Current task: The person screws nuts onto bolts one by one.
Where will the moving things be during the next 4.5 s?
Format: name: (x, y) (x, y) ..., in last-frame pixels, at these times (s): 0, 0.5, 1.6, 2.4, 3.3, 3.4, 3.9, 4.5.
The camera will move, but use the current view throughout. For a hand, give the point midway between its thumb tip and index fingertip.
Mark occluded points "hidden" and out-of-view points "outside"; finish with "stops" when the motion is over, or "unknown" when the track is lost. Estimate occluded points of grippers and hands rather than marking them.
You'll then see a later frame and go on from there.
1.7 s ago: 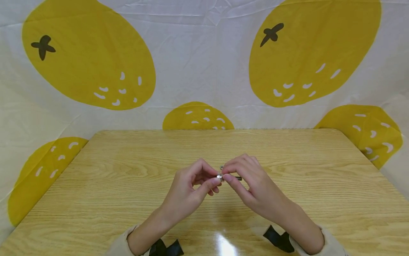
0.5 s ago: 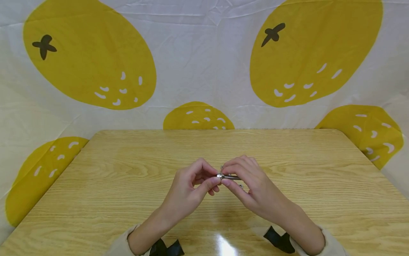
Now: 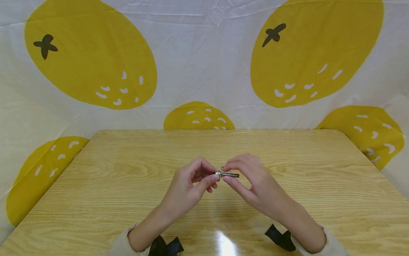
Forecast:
long silver bolt: (228, 174) (203, 159) (181, 167) (182, 167) (182, 167) (182, 167) (182, 167) hidden
silver hex nut: (220, 174) (198, 159) (177, 169) hidden (178, 168) (178, 168) (178, 168) hidden
short silver bolt: hidden (211, 185) (211, 185) (211, 185) (212, 184) (211, 184) (211, 184) (210, 175)
left hand: (217, 177) (196, 161) (173, 170) (181, 165) (208, 186) (208, 187) (207, 187) (206, 180)
right hand: (223, 178) (230, 172) (228, 177) (230, 177) stops

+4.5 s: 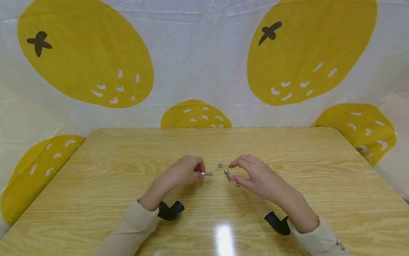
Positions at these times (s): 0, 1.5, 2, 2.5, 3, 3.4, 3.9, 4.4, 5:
short silver bolt: (207, 174) (208, 164) (209, 165) (211, 162) (216, 162) (216, 161) stops
silver hex nut: (238, 185) hidden (233, 183) (232, 162) (225, 162) (224, 160) (224, 161) (226, 158) (226, 158)
left hand: (203, 178) (205, 169) (205, 169) (208, 166) (212, 166) (211, 165) stops
right hand: (230, 175) (235, 186) (234, 185) (230, 166) (224, 164) (223, 161) (223, 163) (224, 162) (226, 160)

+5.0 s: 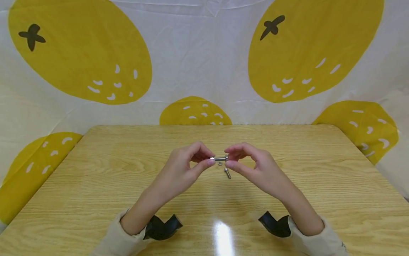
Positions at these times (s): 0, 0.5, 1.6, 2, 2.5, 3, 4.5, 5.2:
right hand: (227, 159) (227, 165) (228, 166) (229, 169) (229, 163) stops

